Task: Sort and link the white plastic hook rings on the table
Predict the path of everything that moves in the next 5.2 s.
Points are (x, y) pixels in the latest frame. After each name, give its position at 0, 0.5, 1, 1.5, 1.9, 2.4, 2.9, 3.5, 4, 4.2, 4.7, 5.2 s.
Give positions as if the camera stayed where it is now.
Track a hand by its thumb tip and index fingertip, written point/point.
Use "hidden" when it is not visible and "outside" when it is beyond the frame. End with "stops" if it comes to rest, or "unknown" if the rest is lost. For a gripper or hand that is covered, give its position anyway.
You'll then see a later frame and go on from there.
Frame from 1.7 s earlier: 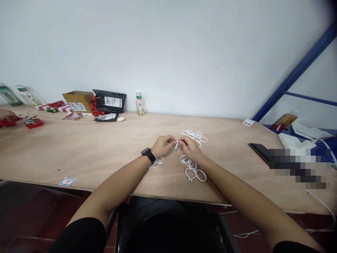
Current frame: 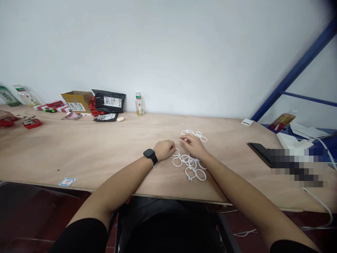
white plastic hook ring: (174, 152) (174, 143) (176, 142) (177, 141) (178, 139) (189, 132) hidden hidden hidden hidden hidden hidden
white plastic hook ring: (177, 162) (177, 162) (177, 162) (177, 162) (177, 162) (177, 162) (177, 162) (177, 162) (177, 162) (177, 162) (171, 162) (165, 163)
white plastic hook ring: (152, 162) (152, 162) (152, 162) (152, 162) (152, 162) (161, 154) (175, 144) (178, 144) (177, 143) (184, 137) (187, 133) hidden
left hand: (176, 149)/(174, 150) (172, 142)/(173, 141) (177, 143)/(178, 139) (177, 142)/(177, 142) (176, 143)/(175, 141) (162, 152)/(161, 152) (173, 142)/(173, 142) (177, 142)/(176, 143) (177, 140)/(176, 142) (183, 147)/(184, 141) (190, 172)/(190, 164) (183, 162)/(176, 160)
right hand: (181, 140)/(179, 138) (177, 144)/(176, 140) (179, 141)/(177, 140) (179, 142)/(176, 141) (182, 139)/(179, 138) (191, 134)/(188, 133) (177, 142)/(175, 141) (178, 142)/(175, 142) (179, 141)/(176, 140) (186, 136)/(183, 135) (190, 134)/(188, 133) (185, 140)/(182, 139)

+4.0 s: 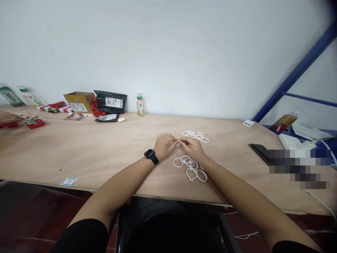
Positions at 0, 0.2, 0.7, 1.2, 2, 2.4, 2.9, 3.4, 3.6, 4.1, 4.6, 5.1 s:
white plastic hook ring: (178, 162) (178, 162) (173, 163) (166, 164) (165, 162) stops
white plastic hook ring: (179, 143) (185, 138) (188, 134) hidden hidden hidden hidden hidden hidden hidden hidden hidden
white plastic hook ring: hidden hidden hidden hidden (179, 144) (179, 145) (179, 142) (189, 134) hidden hidden hidden hidden
white plastic hook ring: (204, 166) (204, 166) (204, 166) (204, 166) (204, 166) (204, 166) (204, 166) (204, 166) (204, 165) (192, 159) (183, 155) (181, 149)
white plastic hook ring: (202, 176) (202, 176) (202, 176) (202, 176) (202, 176) (202, 176) (202, 176) (202, 176) (200, 174) (189, 174) (178, 174) (178, 174)
white plastic hook ring: (192, 173) (192, 173) (192, 173) (192, 173) (192, 173) (192, 173) (192, 173) (192, 173) (188, 173) (180, 173) (172, 172) (172, 172)
left hand: (178, 141)/(177, 142) (184, 147)/(185, 142) (191, 173)/(191, 165) (184, 163)/(177, 161) (179, 146)/(178, 143) (179, 144)/(179, 144) (179, 142)/(178, 143) (199, 183)/(207, 168) (199, 188)/(207, 174) unknown
right hand: (180, 141)/(177, 141) (187, 137)/(184, 135) (191, 135)/(189, 133) (186, 140)/(183, 140) (181, 145)/(181, 147) (181, 143)/(180, 143) (181, 142)/(179, 141) (192, 136)/(190, 133) (188, 138)/(187, 136) (185, 144)/(182, 143) (183, 152)/(179, 151) (180, 146)/(179, 143)

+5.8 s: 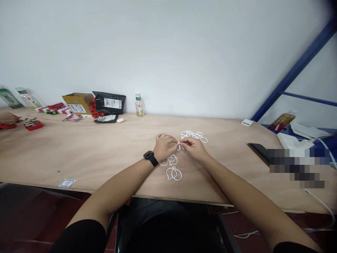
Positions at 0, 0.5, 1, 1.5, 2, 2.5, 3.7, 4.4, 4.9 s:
white plastic hook ring: (179, 146) (179, 145) (185, 140) hidden hidden hidden hidden hidden hidden
white plastic hook ring: hidden hidden (172, 154) (173, 147) (176, 145) (178, 141) (188, 136) hidden hidden
white plastic hook ring: hidden hidden hidden hidden (170, 158) (170, 158) (170, 158) (170, 151) (175, 144)
left hand: (179, 144)/(178, 144) (178, 142)/(178, 143) (173, 151)/(173, 152) (170, 141)/(170, 145) (174, 140)/(173, 143) (175, 141)/(176, 141) (169, 153)/(173, 151) (170, 149)/(172, 149) (178, 144)/(176, 143)
right hand: (180, 143)/(179, 143) (181, 141)/(179, 142) (187, 139)/(184, 138) (177, 148)/(174, 144) (178, 145)/(175, 143) (179, 142)/(177, 141) (189, 137)/(187, 136) (179, 148)/(177, 148) (179, 143)/(177, 143)

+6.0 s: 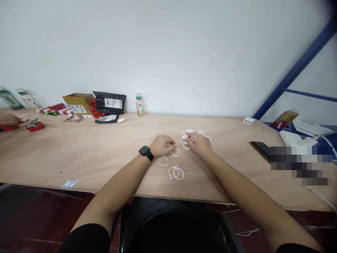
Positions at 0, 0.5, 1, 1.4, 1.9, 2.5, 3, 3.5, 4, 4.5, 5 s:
white plastic hook ring: (163, 161) (163, 161) (163, 161) (163, 161) (163, 161) (163, 161) (163, 162) (175, 149) (178, 147) (181, 142) hidden
white plastic hook ring: (175, 153) (178, 146) (179, 142) (180, 141) (180, 141) (179, 143) (189, 134) hidden hidden hidden hidden
white plastic hook ring: (179, 174) (179, 174) (179, 174) (179, 174) (179, 174) (179, 174) (179, 174) (179, 174) (179, 174) (179, 174) (179, 160)
white plastic hook ring: (173, 172) (173, 172) (173, 172) (173, 172) (173, 172) (173, 172) (173, 172) (173, 172) (173, 172) (173, 172) (173, 163)
left hand: (175, 147)/(175, 146) (175, 146)/(177, 144) (179, 143)/(179, 143) (179, 143)/(181, 143) (179, 142)/(180, 142) (180, 141)/(179, 142) (168, 159)/(163, 154) (177, 145)/(177, 144) (179, 145)/(179, 146) (180, 147)/(178, 144) (179, 161)/(173, 160)
right hand: (188, 138)/(185, 135) (179, 146)/(175, 143) (181, 144)/(177, 141) (182, 142)/(179, 142) (182, 142)/(179, 142) (182, 142)/(180, 142) (191, 136)/(189, 134) (178, 145)/(175, 142) (180, 143)/(179, 143) (184, 139)/(182, 140) (189, 137)/(187, 137)

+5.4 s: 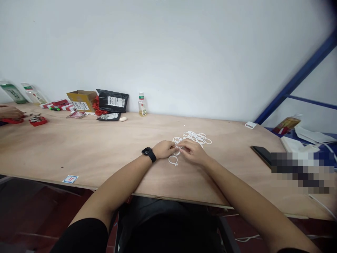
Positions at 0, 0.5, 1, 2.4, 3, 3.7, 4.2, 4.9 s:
white plastic hook ring: (177, 150) (180, 143) (182, 143) (189, 137) hidden hidden hidden hidden
white plastic hook ring: (173, 160) (173, 160) (173, 160) (173, 160) (175, 154) (180, 147) (185, 140) hidden
pile of white plastic hook rings: (195, 138) (195, 138) (195, 138) (195, 138) (195, 138) (195, 138) (195, 138) (184, 144)
left hand: (179, 149)/(173, 153) (181, 144)/(177, 142) (180, 143)/(181, 143) (180, 161)/(180, 152) (178, 157)/(179, 157) (182, 145)/(181, 146) (181, 146)/(179, 135) (182, 153)/(176, 136)
right hand: (181, 149)/(177, 146) (179, 147)/(179, 142) (180, 146)/(181, 140) (191, 137)/(190, 137) (185, 142)/(183, 143) (182, 145)/(180, 146) (189, 139)/(187, 137) (183, 143)/(181, 137)

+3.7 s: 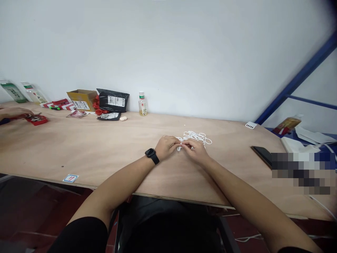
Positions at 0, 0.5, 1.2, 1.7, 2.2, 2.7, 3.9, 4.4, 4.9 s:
white plastic hook ring: (180, 147) (185, 140) hidden hidden hidden hidden hidden hidden hidden
white plastic hook ring: hidden hidden hidden (180, 132) (178, 135) (178, 140) (180, 144) (186, 137) (188, 136)
pile of white plastic hook rings: (195, 138) (195, 138) (184, 143) (182, 149) (181, 152) (179, 159) (181, 160) stops
left hand: (182, 144)/(181, 145) (181, 145)/(179, 135) (182, 153)/(176, 136) (179, 145)/(176, 143) (179, 147)/(176, 138) (179, 146)/(178, 146) (180, 143)/(180, 143) (178, 146)/(178, 144) (176, 148)/(177, 146)
right hand: (182, 144)/(180, 145) (189, 138)/(187, 137) (183, 143)/(181, 137) (185, 136)/(183, 132) unknown

